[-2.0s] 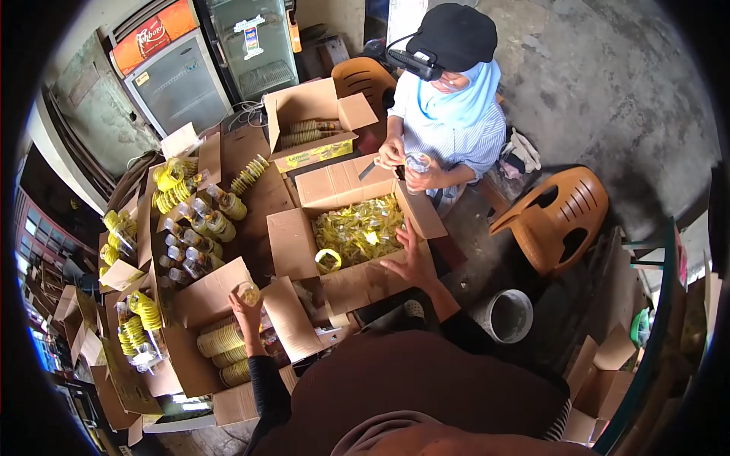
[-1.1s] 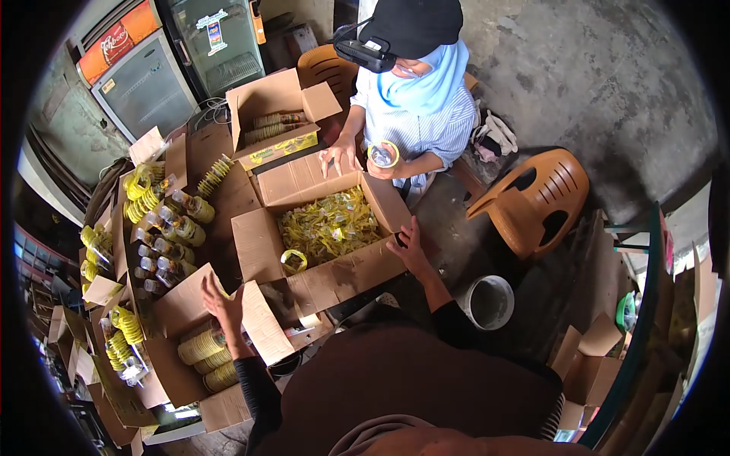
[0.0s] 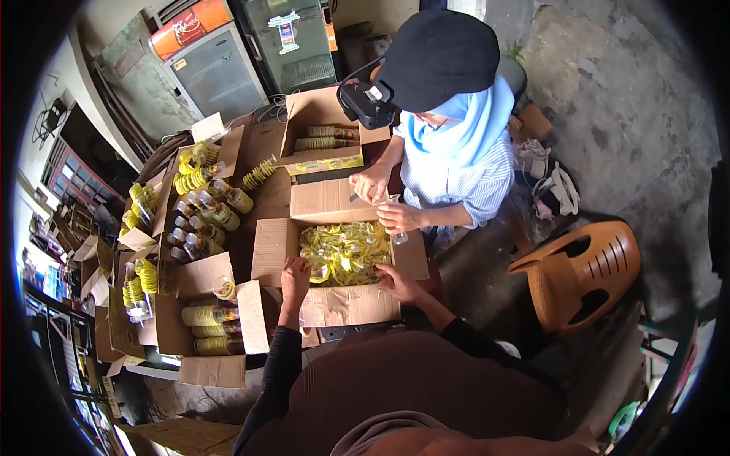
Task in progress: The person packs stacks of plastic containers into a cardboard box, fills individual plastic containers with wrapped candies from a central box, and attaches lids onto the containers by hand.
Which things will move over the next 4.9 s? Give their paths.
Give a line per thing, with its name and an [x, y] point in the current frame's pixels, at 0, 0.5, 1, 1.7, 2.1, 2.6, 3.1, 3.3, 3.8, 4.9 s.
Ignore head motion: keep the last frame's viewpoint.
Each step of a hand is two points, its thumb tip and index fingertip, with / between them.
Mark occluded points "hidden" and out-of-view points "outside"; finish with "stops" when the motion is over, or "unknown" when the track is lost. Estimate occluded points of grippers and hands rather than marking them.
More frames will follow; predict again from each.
clear plastic cup with yellow rim: [316, 270] [369, 269] [372, 286] [368, 280] [372, 287] [366, 294] [333, 279] [343, 273] [362, 293] [339, 300]
left hand: [310, 265]/[307, 260] [370, 281]/[358, 261] [382, 292]/[362, 271] [385, 294]/[376, 273] [368, 292]/[368, 281] [373, 293]/[357, 281] [350, 280]/[327, 265] [361, 278]/[341, 262] [374, 305]/[356, 278] [347, 310]/[339, 288]
right hand: [378, 284]/[377, 262] [378, 267]/[379, 252] [377, 282]/[378, 263] [371, 273]/[369, 261] [376, 276]/[375, 270] [379, 253]/[384, 255] [364, 250]/[357, 241] [357, 256]/[364, 250] [363, 285]/[366, 275] [411, 273]/[414, 274]

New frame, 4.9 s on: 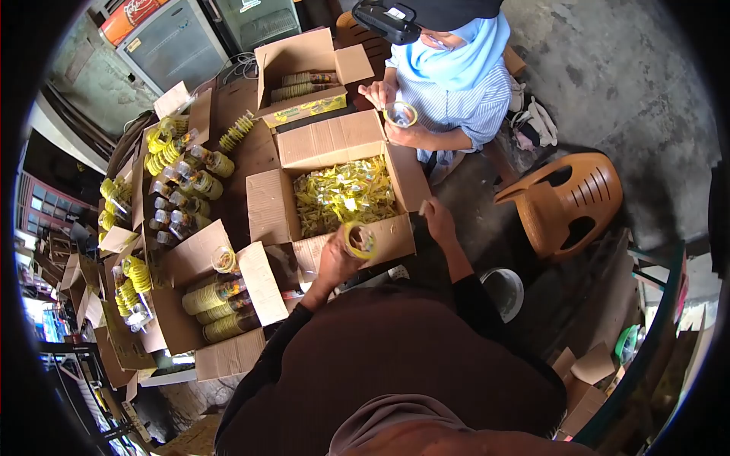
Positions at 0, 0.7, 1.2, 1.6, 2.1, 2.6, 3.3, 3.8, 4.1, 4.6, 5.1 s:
clear plastic cup with yellow rim: [358, 241] [341, 222] [348, 238] [359, 236] [343, 228] [335, 222] [364, 224] [364, 217] [361, 225] [343, 221] [340, 217]
left hand: [370, 248]/[358, 226] [352, 232]/[322, 210] [364, 255]/[349, 231] [364, 246]/[350, 229] [354, 242]/[326, 211] [342, 234]/[318, 203] [375, 237]/[359, 221] [369, 224]/[352, 214] [368, 224]/[347, 216] [352, 225]/[329, 214] [353, 224]/[323, 208]
right hand: [424, 201]/[425, 203] [341, 217]/[346, 202] [346, 231]/[348, 222] [354, 227]/[353, 220] [388, 189]/[390, 194] [347, 208]/[355, 201] [361, 215]/[365, 208] [357, 194]/[362, 196] [357, 178]/[361, 177] [355, 198]/[351, 194] [372, 199]/[372, 194]

